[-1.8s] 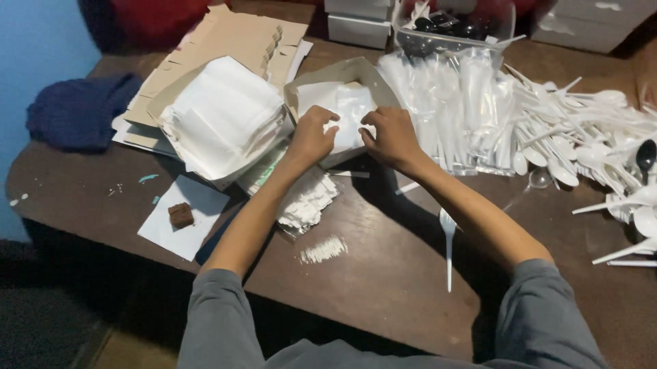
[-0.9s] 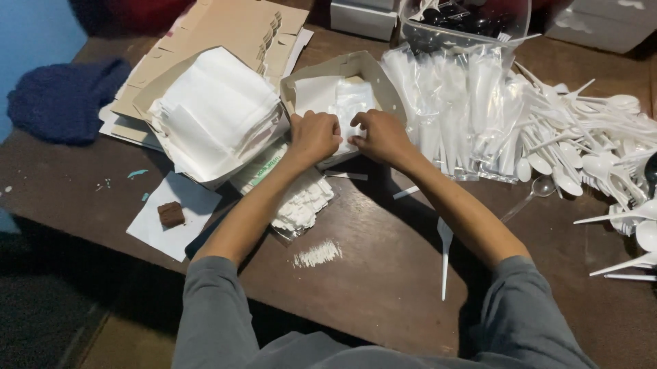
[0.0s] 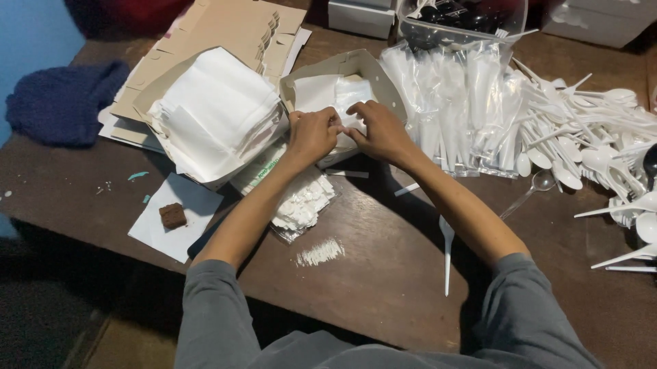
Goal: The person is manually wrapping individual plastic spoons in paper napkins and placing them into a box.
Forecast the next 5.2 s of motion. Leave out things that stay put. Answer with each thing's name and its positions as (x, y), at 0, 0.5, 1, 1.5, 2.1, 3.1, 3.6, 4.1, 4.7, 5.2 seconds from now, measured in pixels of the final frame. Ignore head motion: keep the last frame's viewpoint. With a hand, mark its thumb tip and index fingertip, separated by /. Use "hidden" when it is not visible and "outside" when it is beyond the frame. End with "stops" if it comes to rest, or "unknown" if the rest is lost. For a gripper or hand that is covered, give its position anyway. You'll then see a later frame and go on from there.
clear plastic sleeve: hidden hidden (350, 108) (350, 104) (341, 80) (431, 148) (565, 217) (573, 211) (578, 193) (597, 194)
left hand: (339, 127)/(337, 123) (338, 121)/(338, 120) (349, 115)/(344, 113) (350, 121)/(350, 119) (339, 106)/(340, 106) (423, 125)/(407, 101) (543, 200)/(550, 154) (573, 181)/(581, 175) (550, 215)/(545, 181) (536, 200)/(522, 191)
right hand: (350, 130)/(350, 112) (353, 127)/(354, 120) (352, 115)/(356, 111) (358, 102)/(361, 101) (351, 123)/(358, 86) (435, 148)/(436, 117) (579, 184)/(565, 180) (589, 186)/(621, 174) (602, 176)/(607, 179) outside/(647, 183)

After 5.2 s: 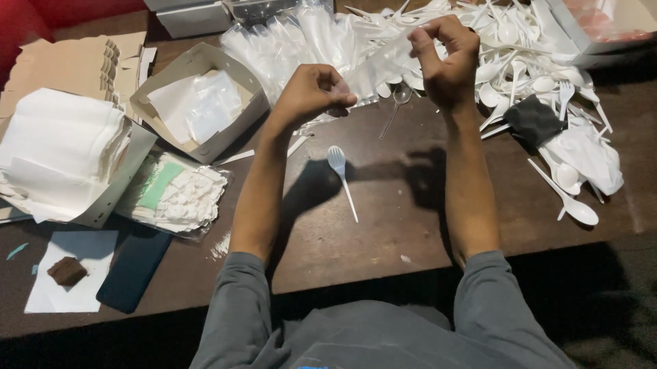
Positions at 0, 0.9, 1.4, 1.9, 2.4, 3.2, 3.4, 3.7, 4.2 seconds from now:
clear plastic sleeve: (378, 68) (362, 84) (350, 121) (348, 134) stops
white paper napkin: hidden hidden hidden hidden (47, 187) (42, 187) (52, 178) (43, 162) (33, 159)
left hand: (358, 99)/(345, 97) (313, 87)/(313, 89) (316, 120)/(305, 113) (78, 121)/(74, 118) (49, 201)/(34, 185) (14, 171)/outside (15, 163)/outside (14, 163)/outside outside
right hand: (417, 32)/(413, 45) (411, 61)/(416, 62) (379, 105)/(401, 88) (216, 115)/(224, 105) (81, 204)/(88, 183) (68, 164)/(56, 166) (85, 148)/(67, 150) (73, 149)/(63, 128) (94, 141)/(89, 128)

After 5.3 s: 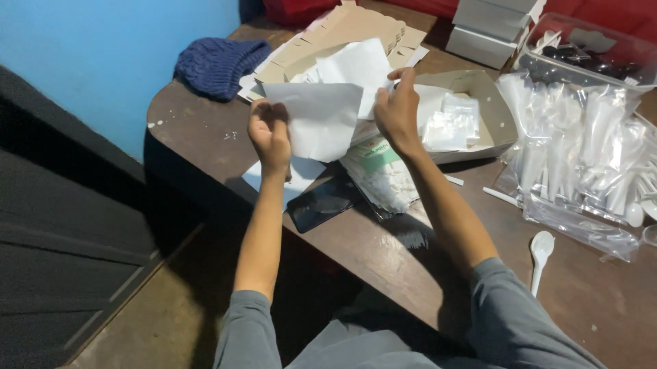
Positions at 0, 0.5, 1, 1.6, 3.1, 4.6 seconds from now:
white paper napkin: (318, 119) (385, 94) (593, 166) (618, 307) (605, 304) (590, 306)
white plastic spoon and fork: (539, 260) (539, 260) (539, 260) (539, 260) (616, 291) (608, 300)
white paper napkin: (354, 68) (356, 84) (357, 99) stops
left hand: (279, 106)/(275, 105) (346, 74)/(345, 79) (556, 142)/(543, 149) (597, 276)/(581, 268) (616, 263)/(617, 254) (607, 276)/(603, 271)
right hand: (387, 91)/(391, 80) (452, 78)/(436, 67) (649, 178)/outside outside (629, 319)/(632, 313) (622, 319)/(624, 319)

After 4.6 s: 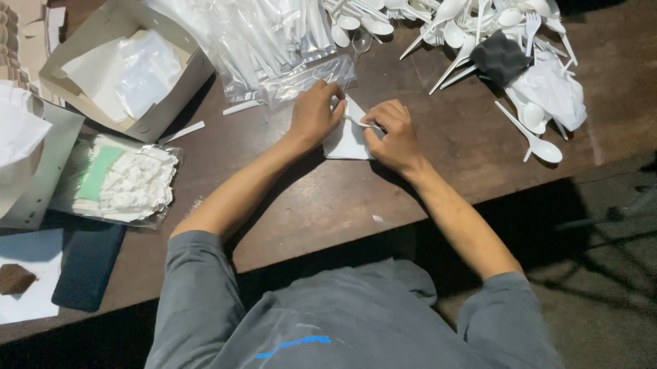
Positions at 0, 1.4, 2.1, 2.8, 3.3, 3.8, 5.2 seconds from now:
white paper napkin: (349, 133) (350, 134) (342, 136) (336, 136) (345, 126) (360, 123) (359, 116)
white plastic spoon and fork: (354, 119) (346, 112) (344, 112) (340, 111) (341, 112) (351, 113) (355, 114)
left hand: (344, 100)/(340, 98) (352, 123)/(344, 86) (353, 122)/(345, 94) (342, 123)/(338, 116) (343, 114)/(339, 116) (348, 123)/(337, 114) (343, 111)/(345, 98)
right hand: (366, 126)/(364, 126) (365, 122)/(370, 115) (350, 118)/(356, 109) (322, 155)/(336, 144) (345, 131)/(352, 137) (373, 111)/(374, 115) (377, 101)/(383, 98)

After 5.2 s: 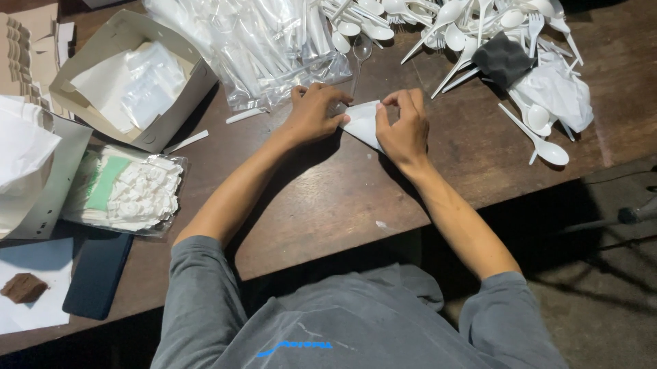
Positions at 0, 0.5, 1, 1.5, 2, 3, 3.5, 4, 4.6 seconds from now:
clear plastic sleeve: (306, 78) (306, 78) (306, 78) (306, 78) (305, 77) (304, 74) (310, 65) (253, 92) (280, 91)
white paper napkin: (363, 123) (360, 123) (360, 122) (347, 117) (331, 73) (256, 93) (236, 29) (162, 7) (234, 30)
white plastic spoon and fork: (359, 121) (358, 122) (357, 121) (345, 116) (325, 67) (244, 77) (217, 8) outside (218, 6)
left hand: (348, 118)/(349, 105) (348, 124)/(344, 112) (355, 131)/(356, 114) (346, 126)/(342, 112) (340, 87)/(330, 49) (254, 80)/(232, 64) (220, 13)/outside outside (231, 4)/outside
right hand: (381, 108)/(387, 105) (358, 134)/(364, 126) (359, 128)/(362, 123) (356, 123)/(348, 122) (347, 94)/(340, 96) (338, 66)/(347, 65) (317, 38)/(310, 37) (258, 63)/(250, 59) (260, 39)/(259, 36)

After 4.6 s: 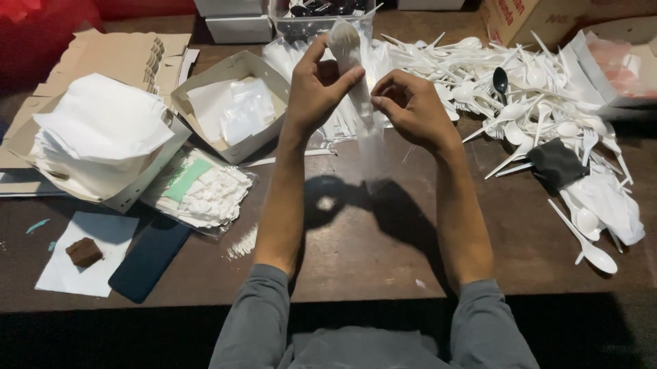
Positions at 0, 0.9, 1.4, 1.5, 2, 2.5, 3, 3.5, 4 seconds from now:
clear plastic sleeve: (372, 141) (394, 131) (396, 129) (396, 129) (385, 121) (377, 124) (363, 115) (298, 175) (285, 171)
white paper napkin: (358, 90) (381, 106) (389, 126) (390, 125) (381, 121) (374, 124) (361, 112) (297, 173) (287, 173)
white plastic spoon and fork: (353, 72) (373, 93) (386, 114) (386, 115) (380, 107) (374, 110) (361, 99) (295, 160) (286, 161)
paper-wrapped toothpick: (319, 152) (319, 152) (319, 152) (319, 152) (319, 152) (319, 152) (319, 152) (316, 150) (318, 111)
left hand: (364, 73)/(352, 41) (368, 70)/(364, 62) (380, 81)/(377, 78) (383, 78)/(377, 79) (380, 84)/(374, 53) (373, 69)/(361, 37) (366, 95)/(361, 88) (291, 140)/(286, 134) (288, 144)/(288, 138)
right hand: (373, 100)/(373, 98) (374, 98)/(393, 45) (381, 89)/(402, 37) (381, 87)/(403, 36) (380, 83)/(407, 38) (375, 84)/(374, 92) (397, 67)/(392, 74) (318, 155)/(318, 148) (327, 112)/(327, 114)

